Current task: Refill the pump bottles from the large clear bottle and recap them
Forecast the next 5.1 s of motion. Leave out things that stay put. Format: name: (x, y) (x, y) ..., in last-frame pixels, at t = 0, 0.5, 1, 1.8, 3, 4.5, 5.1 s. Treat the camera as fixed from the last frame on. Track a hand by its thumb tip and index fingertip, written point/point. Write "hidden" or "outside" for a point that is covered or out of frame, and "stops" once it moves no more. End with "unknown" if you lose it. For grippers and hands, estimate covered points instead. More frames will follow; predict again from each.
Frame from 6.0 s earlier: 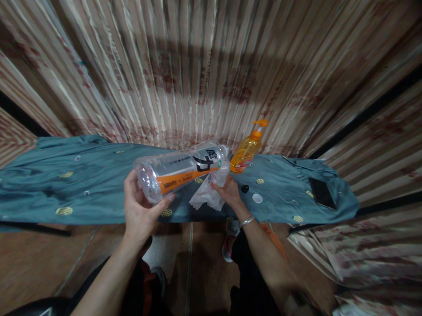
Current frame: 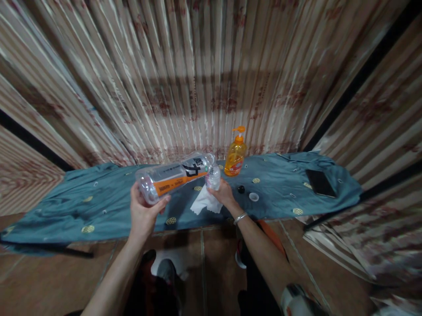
large clear bottle with orange label: (175, 176) (176, 180) (177, 184) stops
left hand: (173, 195)/(147, 182) (174, 198)/(150, 188) (177, 203)/(151, 189) (177, 209)/(150, 190) (174, 210)/(151, 192) (178, 205)/(152, 188) (176, 205)/(152, 191)

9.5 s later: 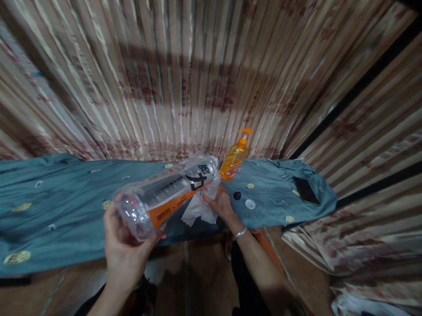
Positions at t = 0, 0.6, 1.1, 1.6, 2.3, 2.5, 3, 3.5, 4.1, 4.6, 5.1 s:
left hand: (164, 228)/(127, 196) (168, 224)/(133, 198) (169, 224)/(128, 197) (174, 231)/(127, 197) (170, 226)/(127, 197) (170, 225)/(127, 198) (173, 230)/(125, 201) (175, 228)/(127, 201) (168, 226)/(127, 200) (168, 225)/(128, 200) (173, 227)/(128, 199)

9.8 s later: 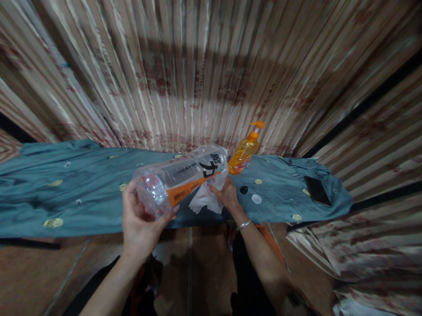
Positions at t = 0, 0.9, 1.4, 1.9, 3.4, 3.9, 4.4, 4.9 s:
left hand: (182, 208)/(144, 180) (182, 208)/(143, 182) (181, 206)/(143, 186) (177, 207)/(143, 187) (176, 198)/(141, 184) stops

